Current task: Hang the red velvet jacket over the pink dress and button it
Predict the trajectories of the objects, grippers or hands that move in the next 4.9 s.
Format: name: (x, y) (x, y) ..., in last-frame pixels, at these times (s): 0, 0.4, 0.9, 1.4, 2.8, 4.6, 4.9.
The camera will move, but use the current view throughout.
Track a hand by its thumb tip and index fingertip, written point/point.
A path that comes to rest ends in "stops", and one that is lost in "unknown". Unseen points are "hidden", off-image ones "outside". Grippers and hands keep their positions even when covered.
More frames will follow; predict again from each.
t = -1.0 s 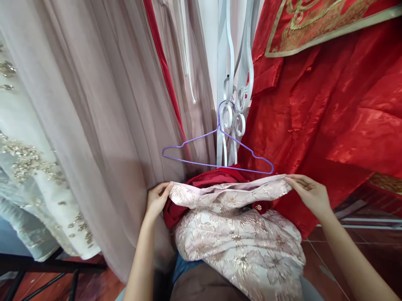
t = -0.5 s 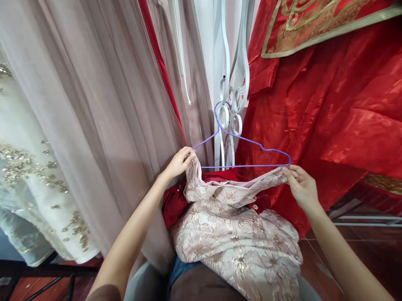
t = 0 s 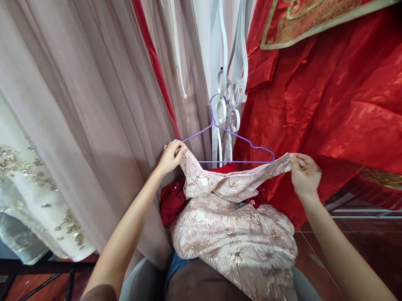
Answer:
pink floral brocade dress: (227, 224) (227, 224) (228, 225) (227, 223) (227, 223) (232, 238) (232, 238)
red velvet jacket: (175, 197) (175, 197) (175, 197) (175, 197) (175, 197) (171, 189) (216, 156)
purple wire hanger: (215, 138) (215, 138) (214, 139) (215, 140) (215, 139) (215, 124) (215, 124)
left hand: (185, 148)/(185, 150) (183, 149)/(183, 151) (185, 149)/(185, 151) (166, 147)/(169, 147) (175, 145)/(177, 146) (176, 155)/(179, 153) (177, 132)/(179, 136)
right hand: (291, 155)/(290, 156) (278, 147)/(277, 147) (281, 149)/(280, 150) (253, 148)/(251, 146) (249, 148)/(248, 146) unknown

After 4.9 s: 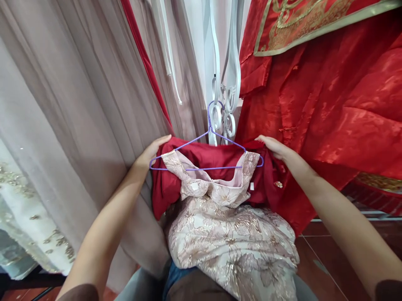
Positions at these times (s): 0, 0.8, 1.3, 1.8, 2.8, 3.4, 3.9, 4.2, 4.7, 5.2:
red velvet jacket: (212, 162) (214, 161) (216, 169) (214, 170) (210, 172) (210, 172) (210, 172) (211, 173) (212, 177) (213, 177)
left hand: (173, 138)/(176, 142) (168, 158)/(166, 155) (204, 170)/(203, 165) (204, 179)/(205, 166) (206, 183)/(207, 180) (209, 180)/(207, 182) (208, 180)/(209, 183) (210, 181)/(210, 181) (202, 186)/(217, 192) (198, 200)/(204, 203)
right hand: (253, 139)/(253, 145) (253, 160)/(258, 162) (221, 172)/(225, 175) (212, 185)/(218, 172) (214, 178)/(212, 176) (213, 177)/(210, 175) (214, 177)/(209, 175) (214, 182)/(213, 174) (226, 198)/(230, 191) (213, 212)/(214, 206)

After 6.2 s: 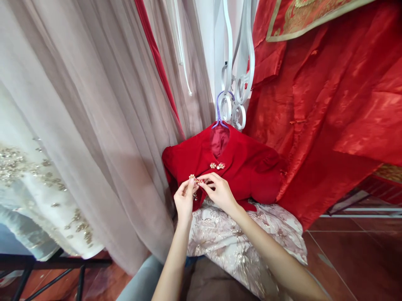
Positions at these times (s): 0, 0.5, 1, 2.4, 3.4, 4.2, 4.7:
left hand: (193, 181)/(194, 180) (198, 183)/(195, 178) (196, 182)/(196, 180) (194, 180)/(194, 178) (198, 181)/(196, 180) (206, 187)/(201, 186) (206, 199)/(210, 216)
right hand: (201, 184)/(196, 181) (201, 180)/(196, 178) (200, 180)/(196, 179) (202, 179)/(199, 183) (201, 179)/(198, 178) (207, 188)/(206, 184) (213, 214)/(217, 209)

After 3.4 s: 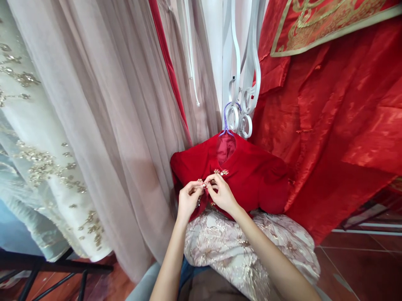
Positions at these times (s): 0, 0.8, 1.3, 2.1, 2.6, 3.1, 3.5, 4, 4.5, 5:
left hand: (204, 188)/(203, 187) (213, 194)/(208, 192) (212, 207)/(216, 224) (207, 213)/(203, 207) (207, 209)/(206, 203) (212, 212)/(209, 203) (209, 206)/(209, 203) (207, 205)/(207, 203) (206, 208)/(206, 203) (208, 206)/(207, 203)
right hand: (207, 185)/(205, 185) (214, 195)/(213, 191) (219, 222)/(223, 217) (214, 222)/(208, 224) (215, 209)/(207, 200) (225, 222)/(214, 218) (216, 208)/(208, 200) (213, 207)/(209, 206) (211, 206)/(207, 205) (211, 204)/(207, 204)

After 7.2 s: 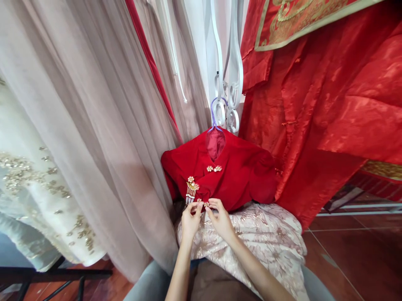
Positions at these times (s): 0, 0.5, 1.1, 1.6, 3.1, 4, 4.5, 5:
red velvet jacket: (217, 171) (217, 170) (217, 171) (217, 170) (221, 172) (221, 171) (219, 170) (217, 154)
left hand: (203, 203)/(202, 204) (204, 204)/(201, 205) (195, 192)/(196, 190) (198, 182)/(195, 181) (217, 170)/(216, 168) (217, 168)/(218, 170) (204, 161)/(203, 149) (180, 167)/(171, 154)
right hand: (207, 208)/(209, 201) (205, 207)/(208, 204) (209, 213)/(212, 210) (209, 216)/(212, 210) (221, 222)/(220, 215) (222, 220)/(224, 214) (208, 167)/(212, 156) (236, 167)/(253, 155)

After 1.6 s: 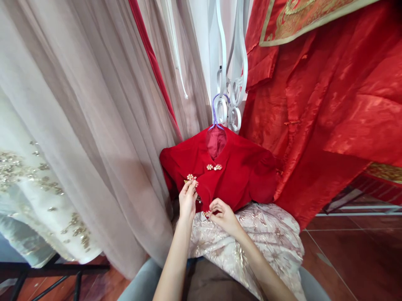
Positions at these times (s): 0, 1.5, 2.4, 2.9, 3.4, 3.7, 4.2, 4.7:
pink floral brocade dress: (234, 241) (234, 241) (234, 241) (234, 241) (234, 241) (234, 241) (233, 219) (232, 220)
red velvet jacket: (217, 169) (221, 171) (221, 170) (220, 169) (218, 153) (219, 151) (194, 180) (176, 201)
left hand: (197, 181)/(194, 180) (217, 169)/(216, 167) (216, 167)/(218, 169) (204, 160)/(203, 147) (179, 166)/(170, 152) (166, 153)/(167, 140) unknown
right hand: (208, 215)/(210, 210) (219, 222)/(219, 214) (221, 220)/(223, 214) (208, 166)/(212, 155) (236, 166)/(254, 154) (246, 150)/(259, 145) (253, 148)/(254, 150) (256, 147)/(255, 146)

